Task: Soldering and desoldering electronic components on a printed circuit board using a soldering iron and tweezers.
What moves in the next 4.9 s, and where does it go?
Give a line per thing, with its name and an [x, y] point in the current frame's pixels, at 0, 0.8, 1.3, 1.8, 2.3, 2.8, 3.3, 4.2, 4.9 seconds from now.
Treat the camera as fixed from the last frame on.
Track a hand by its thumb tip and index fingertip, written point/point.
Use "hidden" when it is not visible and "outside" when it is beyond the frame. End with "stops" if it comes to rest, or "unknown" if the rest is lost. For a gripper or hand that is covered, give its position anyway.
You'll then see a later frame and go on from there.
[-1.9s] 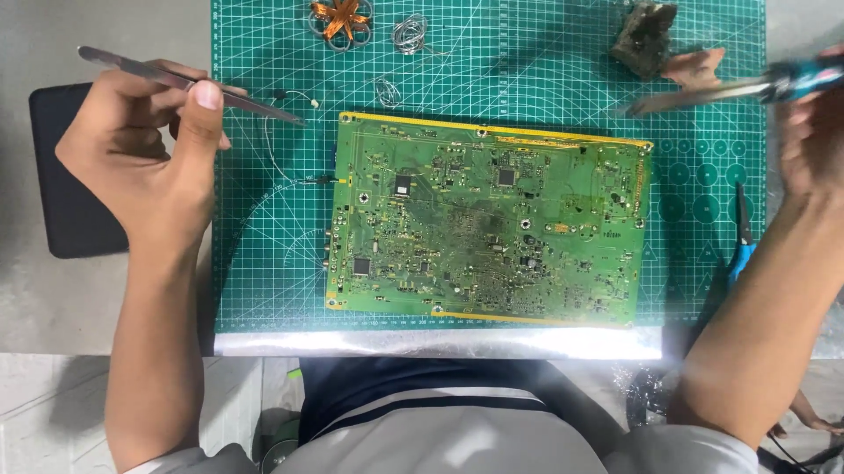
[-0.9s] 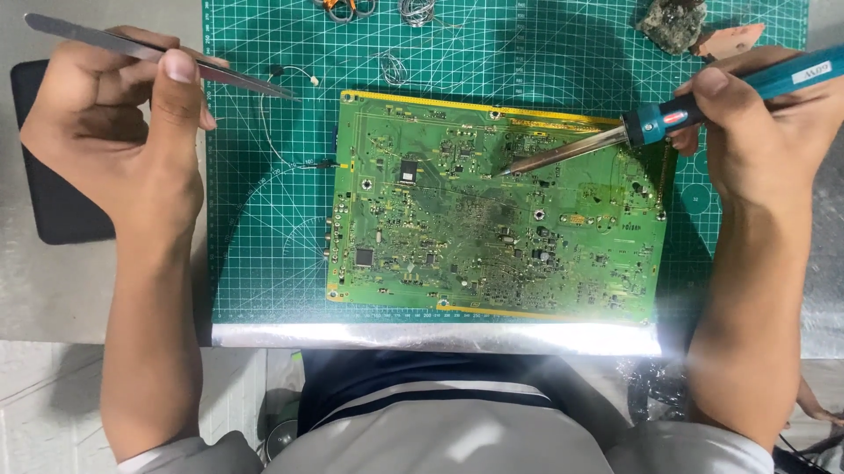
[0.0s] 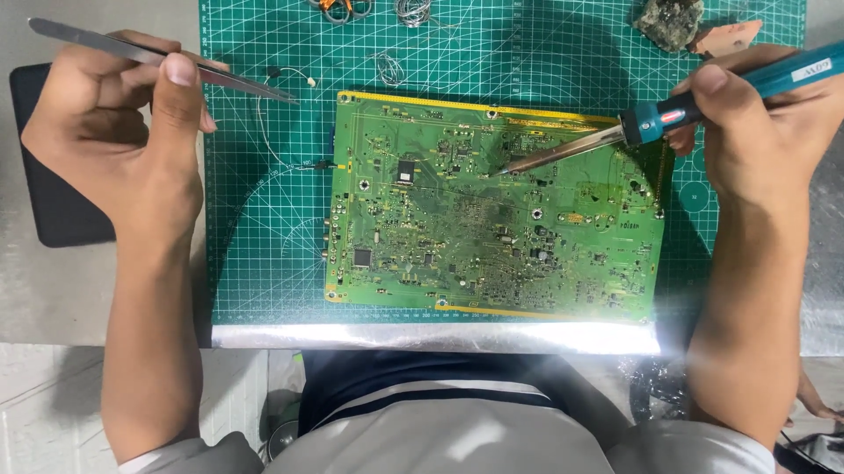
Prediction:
metal tweezers: [164, 59] [164, 62] [123, 47] [185, 81] [240, 111] stops
teal-handled soldering iron: [642, 124] [643, 123] [691, 88] [705, 90] [706, 93] stops
left hand: [180, 61]/[170, 65] [183, 58]/[174, 62] [114, 30]/[98, 87] [204, 72]/[201, 75] [260, 117]/[280, 81] [352, 214]/[353, 222] [450, 312]/[447, 300] [409, 294]/[418, 300] [410, 296]/[423, 297]
right hand: [703, 70]/[700, 84] [701, 69]/[697, 89] [781, 35]/[751, 71] [795, 36]/[761, 61] [786, 44]/[758, 67] [799, 35]/[779, 54] [784, 47]/[752, 63] [777, 53]/[748, 65] [769, 60]/[746, 73]

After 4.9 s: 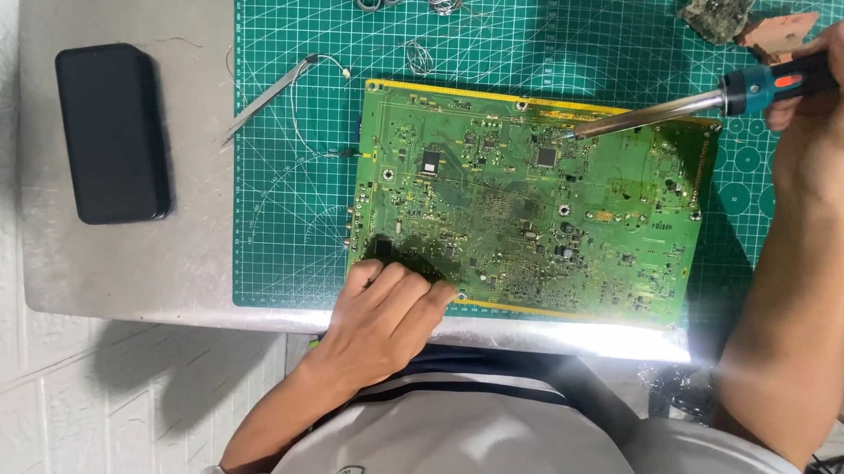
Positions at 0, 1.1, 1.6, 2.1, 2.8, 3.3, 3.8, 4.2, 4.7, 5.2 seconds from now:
metal tweezers: [266, 99] [266, 99] [266, 99] [269, 98] [356, 67] [411, 89] [419, 114] [416, 108] [415, 143] [422, 218]
teal-handled soldering iron: [749, 91] [759, 89] [767, 87] [775, 85] [766, 92] [757, 90] [757, 92] [756, 93] [753, 95] [733, 112]
left hand: [430, 287]/[443, 289] [236, 205]/[257, 198] [195, 196]/[211, 192] [252, 112]/[245, 104] [387, 101]/[374, 97] [439, 105]/[425, 118] [451, 131]/[443, 141] [447, 118]/[436, 140] [452, 165]/[440, 192] [444, 241]/[441, 246]
right hand: [828, 51]/[799, 66] [838, 70]/[800, 57] unknown

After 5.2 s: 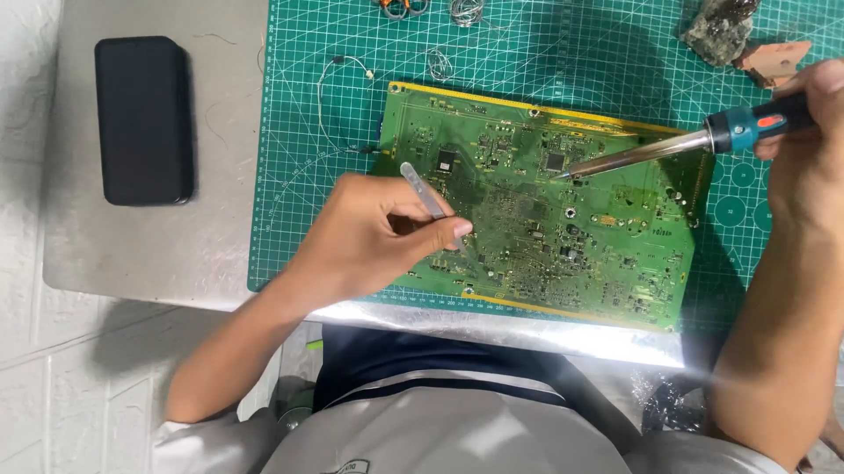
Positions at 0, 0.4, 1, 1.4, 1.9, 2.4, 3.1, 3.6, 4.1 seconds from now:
metal tweezers: [438, 213] [429, 221] [425, 226] [425, 236] [499, 256] [569, 253] [492, 178] [481, 141] [504, 138]
teal-handled soldering iron: [733, 130] [728, 133] outside outside [761, 162] [723, 193] [700, 158] [705, 142] [697, 142]
left hand: [463, 230]/[459, 236] [456, 239]/[458, 248] [446, 249]/[448, 263] [452, 247]/[449, 276] [526, 266]/[499, 296] [603, 256]/[600, 248] [512, 183]/[518, 188] [500, 189]/[486, 156] [545, 183]/[539, 160]
right hand: [819, 74]/[790, 88] [813, 71]/[798, 87] outside [775, 85]/[739, 34] [647, 160]/[622, 140] [625, 227]/[628, 235] [610, 189]/[637, 216] [612, 181]/[624, 189] [602, 179]/[621, 195]

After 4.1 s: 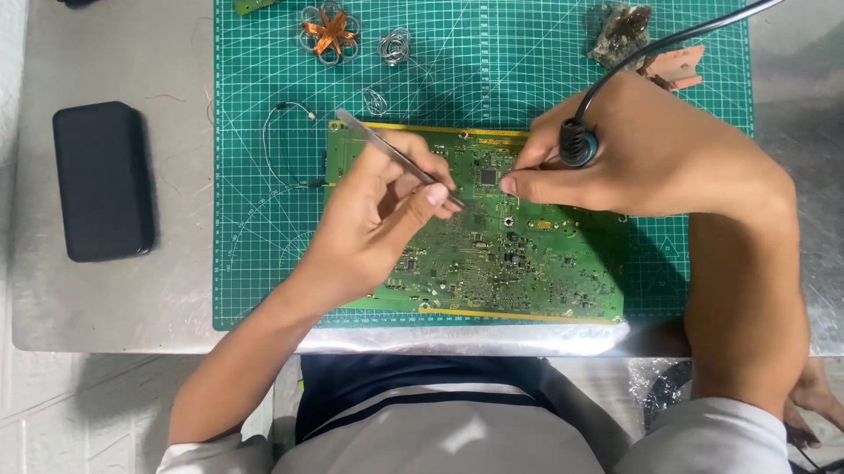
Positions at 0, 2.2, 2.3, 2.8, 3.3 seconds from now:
metal tweezers: [402, 161] [357, 308] [352, 313] [355, 310] [359, 308]
teal-handled soldering iron: [578, 146] [649, 255] [615, 260] [532, 272] [530, 275]
left hand: [445, 195]/[438, 176] [393, 306]/[394, 302] stops
right hand: [505, 186]/[528, 199] [697, 253]/[662, 219] [676, 247]/[646, 221] [567, 266]/[552, 250] [563, 269]/[552, 252]

